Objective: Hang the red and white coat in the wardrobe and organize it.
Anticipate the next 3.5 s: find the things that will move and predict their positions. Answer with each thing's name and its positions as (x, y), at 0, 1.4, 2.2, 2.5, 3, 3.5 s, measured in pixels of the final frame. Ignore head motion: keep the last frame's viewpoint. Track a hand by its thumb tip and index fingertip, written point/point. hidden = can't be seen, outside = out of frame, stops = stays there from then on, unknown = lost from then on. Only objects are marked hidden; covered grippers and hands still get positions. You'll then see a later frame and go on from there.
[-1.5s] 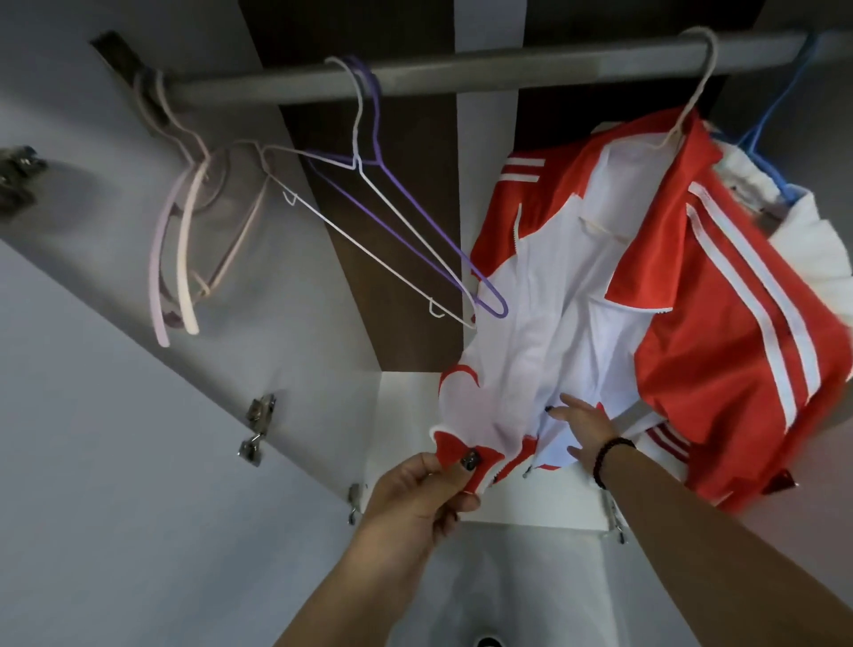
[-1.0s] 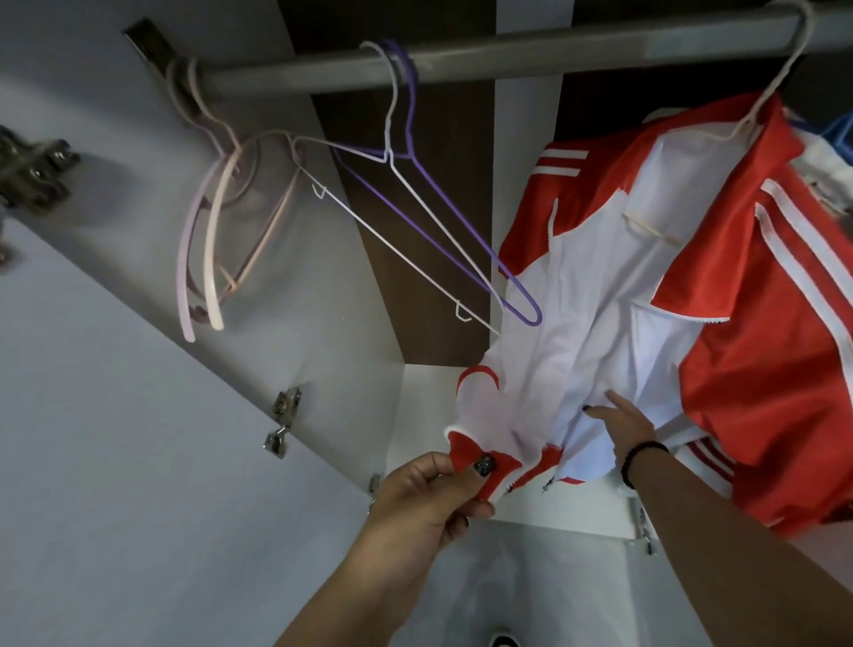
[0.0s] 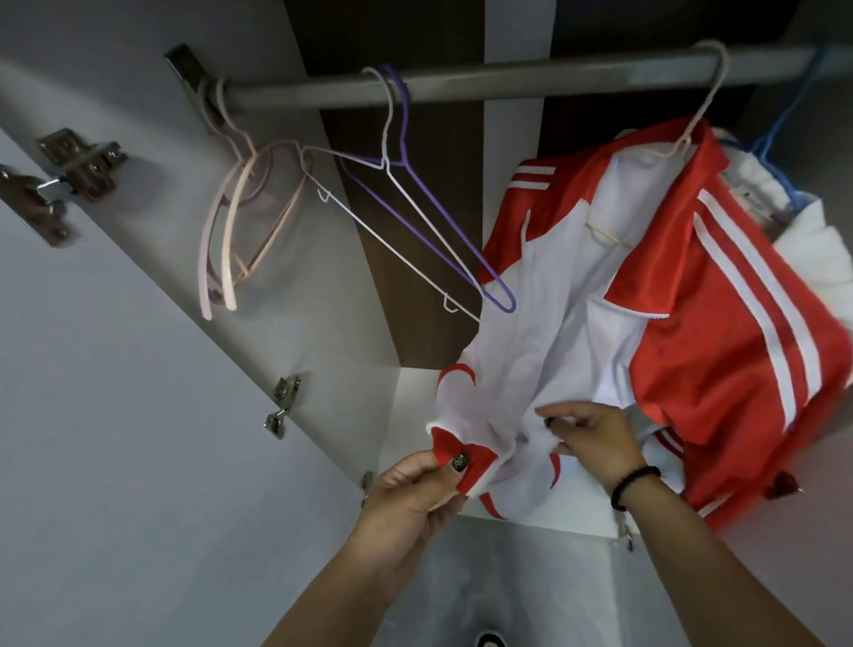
red and white jacket: (613, 313) (570, 410) (585, 449) (613, 445) (644, 428) (640, 485)
left hand: (467, 471)/(476, 461) (512, 584)/(533, 596) (546, 537)/(537, 567) (459, 437)/(468, 419) (491, 422)/(512, 429) (544, 472)/(560, 480)
right hand: (553, 425)/(537, 415) (487, 444)/(470, 425) (522, 423)/(498, 368) (609, 413)/(564, 357) (638, 472)/(631, 404) outside

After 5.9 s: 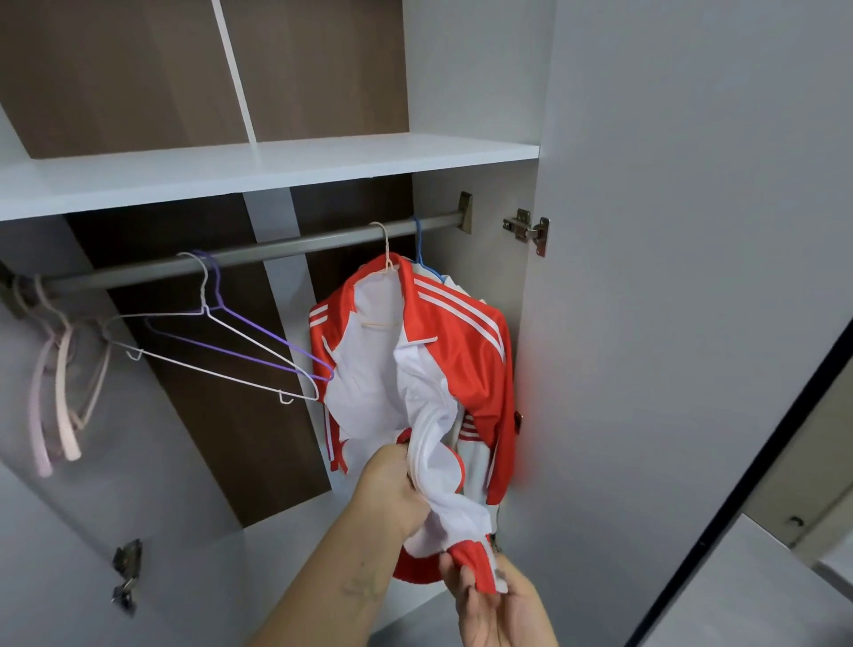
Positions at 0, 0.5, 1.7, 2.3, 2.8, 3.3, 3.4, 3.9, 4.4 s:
red and white jacket: (413, 387) (403, 406) (390, 409) (387, 403) (355, 409) (323, 420) (317, 423) (334, 395) (352, 367)
left hand: (420, 453)/(433, 444) (399, 521)/(401, 521) (399, 498)/(403, 508) (384, 504)/(392, 509) (321, 507)/(327, 522) (237, 547)/(251, 553) (226, 549)/(238, 551) (234, 517)/(242, 518) (218, 518)/(220, 524)
right hand: (477, 605)/(432, 566) (451, 553)/(484, 588) (412, 562)/(470, 578) (393, 538)/(444, 548) (325, 546)/(332, 577) (260, 599)/(244, 637) (243, 589)/(227, 626) (258, 502)/(269, 496) (320, 413)/(321, 402)

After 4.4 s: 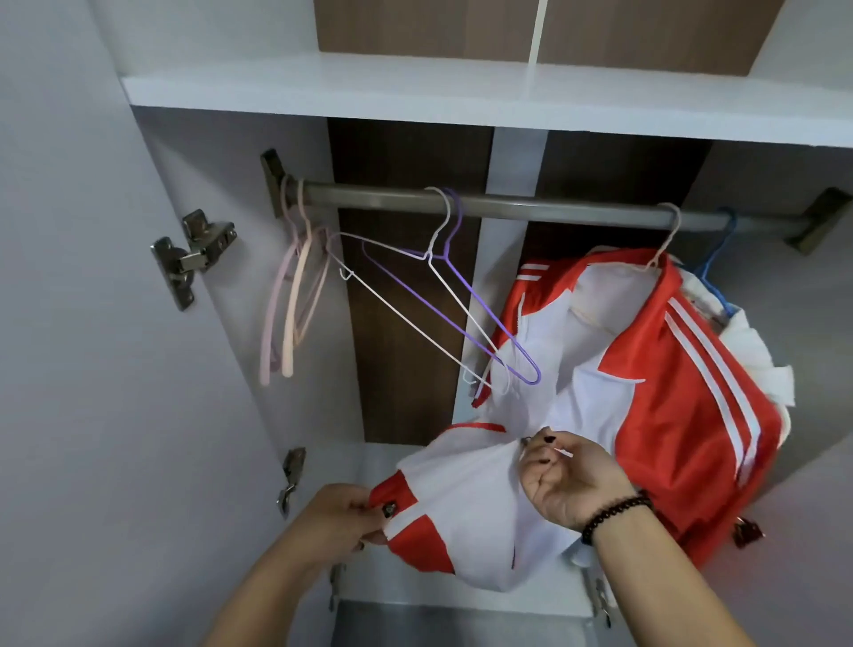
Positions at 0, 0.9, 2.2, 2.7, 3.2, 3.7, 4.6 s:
red and white jacket: (600, 407) (618, 414) (622, 396) (622, 392) (611, 394) (623, 398) (606, 418)
left hand: (393, 510)/(394, 518) (530, 465)/(514, 484) (565, 471)/(547, 474) (575, 403)/(555, 402) (543, 385)/(532, 396) (601, 334)/(605, 339) (677, 343)/(669, 345)
right hand: (534, 444)/(543, 433) (535, 447)/(560, 447) (590, 376)/(604, 380) (596, 342)/(604, 343) (583, 374)/(571, 374) (721, 323)/(719, 320) (724, 427)/(716, 429)

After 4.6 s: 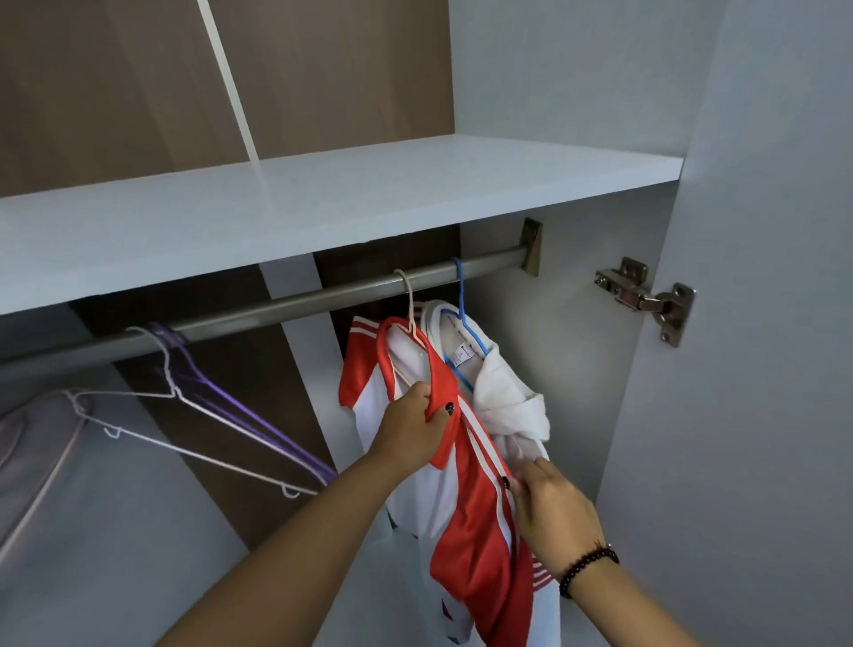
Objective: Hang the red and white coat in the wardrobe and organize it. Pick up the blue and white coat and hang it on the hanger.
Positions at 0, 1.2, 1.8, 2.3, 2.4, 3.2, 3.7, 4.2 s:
red and white jacket: (446, 480) (435, 499) stops
left hand: (447, 401)/(443, 405) outside unknown
right hand: (510, 472)/(513, 472) outside unknown

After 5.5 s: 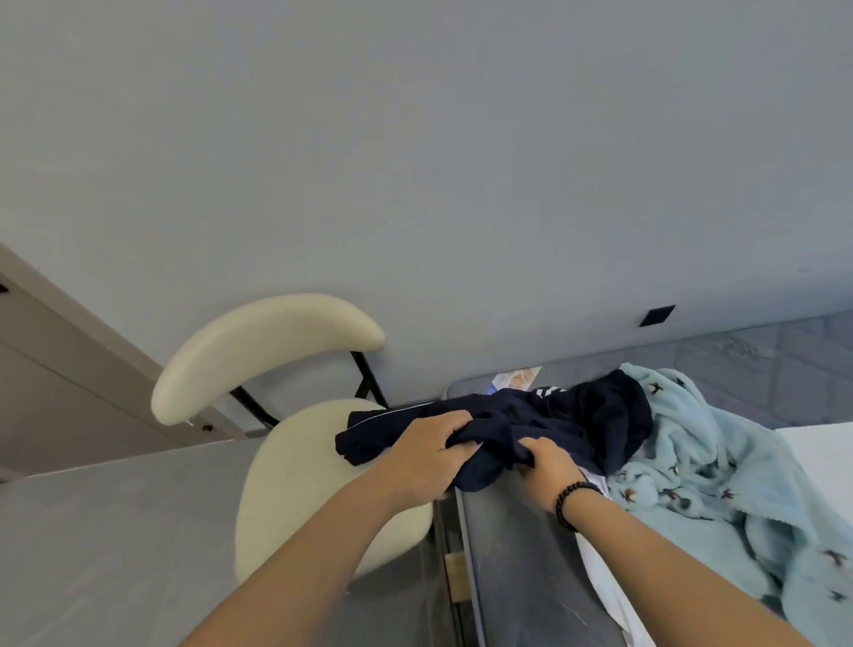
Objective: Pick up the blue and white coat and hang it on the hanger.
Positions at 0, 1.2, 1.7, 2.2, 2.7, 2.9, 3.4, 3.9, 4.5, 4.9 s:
navy blue and white jacket: (520, 460) (300, 522) outside hidden hidden hidden hidden hidden hidden hidden
left hand: (475, 438)/(467, 453) (290, 467)/(285, 483) outside unknown
right hand: (519, 463)/(511, 465) (301, 344)/(261, 328) outside unknown

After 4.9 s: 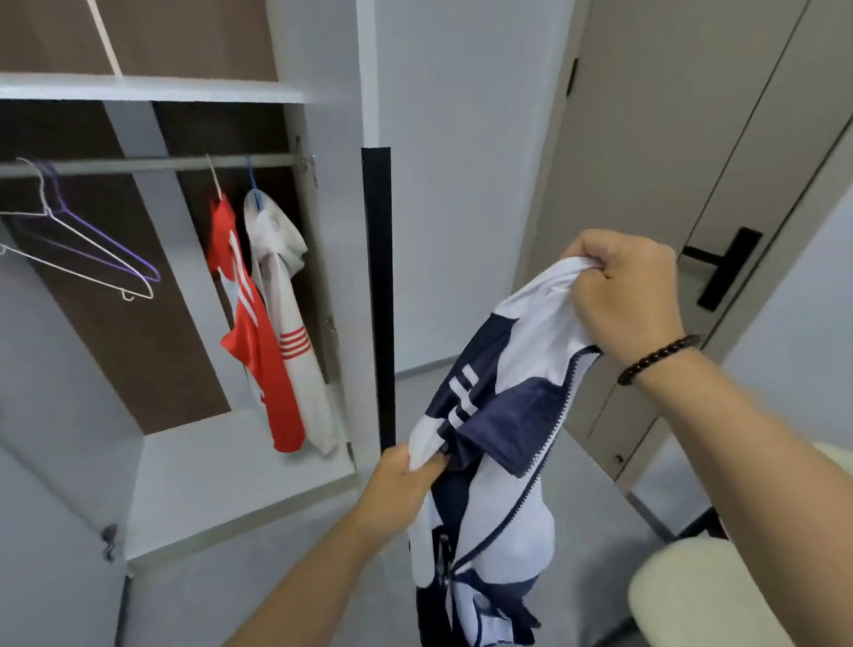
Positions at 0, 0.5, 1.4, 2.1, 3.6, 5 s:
navy blue and white jacket: (496, 447) (471, 470) (447, 473) (275, 489) (163, 362) (107, 330)
left hand: (444, 454)/(444, 470) (494, 411)/(486, 357) (395, 376)/(399, 373) (218, 454)/(230, 422) (104, 337)/(113, 321) (42, 315)/(47, 321)
right hand: (605, 285)/(565, 280) (555, 380)/(528, 373) (440, 420)/(404, 386) (242, 359)/(257, 375) (141, 303)/(101, 276) (163, 274)/(163, 276)

